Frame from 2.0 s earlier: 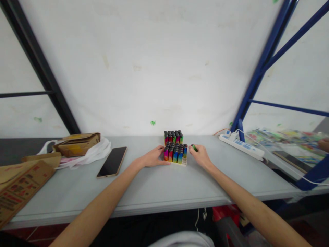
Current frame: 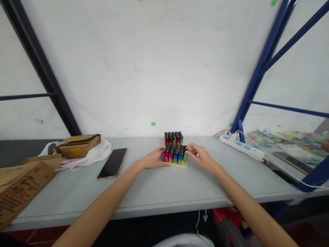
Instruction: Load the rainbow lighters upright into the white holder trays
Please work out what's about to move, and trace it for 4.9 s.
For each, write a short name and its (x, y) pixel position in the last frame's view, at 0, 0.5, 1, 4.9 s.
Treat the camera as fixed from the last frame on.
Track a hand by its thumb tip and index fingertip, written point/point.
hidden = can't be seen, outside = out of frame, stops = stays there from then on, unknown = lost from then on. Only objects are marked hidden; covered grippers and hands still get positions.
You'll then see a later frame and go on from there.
rainbow lighter: (186, 156) (185, 155) (183, 149) hidden
left hand: (171, 165)/(171, 155) (171, 165)/(170, 155) (173, 159)/(167, 154) (179, 144)/(177, 138)
right hand: (186, 152)/(186, 150) (192, 145)/(191, 146) (190, 147)/(189, 148) unknown

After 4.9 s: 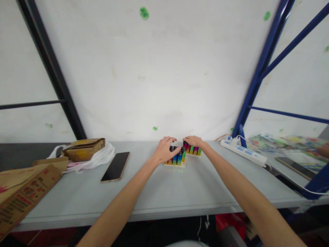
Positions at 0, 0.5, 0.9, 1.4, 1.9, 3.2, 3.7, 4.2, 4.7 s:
white lighter holder tray: (175, 160) (175, 158) (159, 152) (155, 151) stops
white lighter holder tray: hidden (194, 151) (194, 151) (192, 156) (191, 153) (186, 151) (183, 153) stops
left hand: (180, 148)/(178, 143) (180, 154)/(177, 148) (165, 150)/(163, 143) (179, 146)/(179, 132) (189, 156)/(183, 141) (190, 158)/(182, 140) (187, 159)/(183, 141) (190, 160)/(182, 141) (190, 161)/(182, 142)

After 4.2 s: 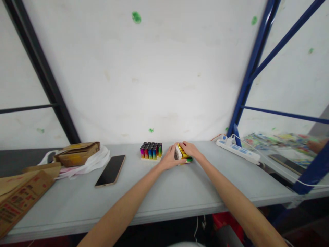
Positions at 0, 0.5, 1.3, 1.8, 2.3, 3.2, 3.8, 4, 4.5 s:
bunch of rainbow lighters: hidden hidden (189, 149) (194, 149) (196, 150) (199, 153) (201, 155) stops
right hand: (180, 143)/(181, 147) (181, 143)/(182, 148) (188, 142)/(187, 146) (195, 142)/(194, 148) unknown

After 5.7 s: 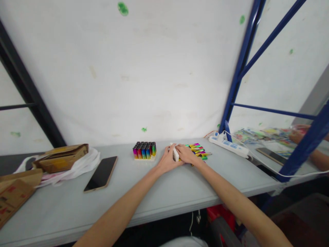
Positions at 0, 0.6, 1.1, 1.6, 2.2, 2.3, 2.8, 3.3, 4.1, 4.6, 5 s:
white lighter holder tray: (144, 153) (144, 153) (144, 153) (144, 153) (144, 153) (144, 153) (144, 153) (144, 153) (144, 153) (147, 150) (156, 161)
white lighter holder tray: (175, 154) (175, 154) (174, 154) (173, 154) (173, 154) (172, 154) (167, 152) (166, 151) (169, 146) (171, 142) (171, 142)
left hand: (184, 162)/(176, 144) (181, 163)/(176, 144) (179, 164)/(175, 144) (178, 164)/(175, 144) (177, 163)/(175, 144) (178, 163)/(174, 144) (173, 158)/(169, 150) (171, 157)/(169, 151) (178, 144)/(174, 135) (152, 154)/(141, 141) (153, 162)/(154, 145)

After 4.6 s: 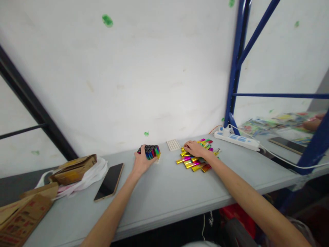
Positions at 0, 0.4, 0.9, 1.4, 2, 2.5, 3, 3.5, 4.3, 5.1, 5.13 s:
white lighter holder tray: (151, 155) (160, 165) (176, 162) (176, 164) (174, 159) stops
left hand: (157, 158)/(145, 146) (158, 166)/(157, 149) (175, 163)/(176, 139) (180, 161)/(173, 136) (181, 171)/(172, 146) stops
right hand: (185, 148)/(185, 149) (184, 149)/(184, 148) (180, 141)/(177, 141) (173, 148)/(171, 149) (176, 148)/(173, 149) (179, 148)/(177, 150) (181, 142)/(182, 148) (192, 142)/(195, 146) (183, 143)/(181, 141) (180, 148)/(179, 149) (180, 148)/(179, 149)

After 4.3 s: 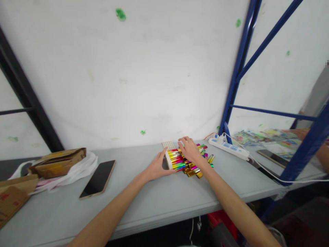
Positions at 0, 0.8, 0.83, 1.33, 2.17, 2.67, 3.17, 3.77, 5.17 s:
white lighter holder tray: (169, 160) (169, 160) (169, 160) (170, 160) (169, 160) (167, 161) (167, 160) (167, 161) (158, 147)
left hand: (175, 172)/(167, 147) (176, 172)/(168, 146) (176, 172)/(168, 146) (176, 172)/(168, 147) (175, 172)/(168, 147) (174, 172)/(169, 149) (173, 172)/(169, 149) (171, 173)/(168, 150) (162, 152)/(158, 146)
right hand: (179, 145)/(178, 143) (175, 150)/(174, 151) (175, 149)/(174, 150) (179, 148)/(179, 152) (176, 152)/(177, 155) (173, 157)/(173, 157) (170, 160)/(169, 158) (168, 164)/(167, 159) (172, 151)/(174, 153)

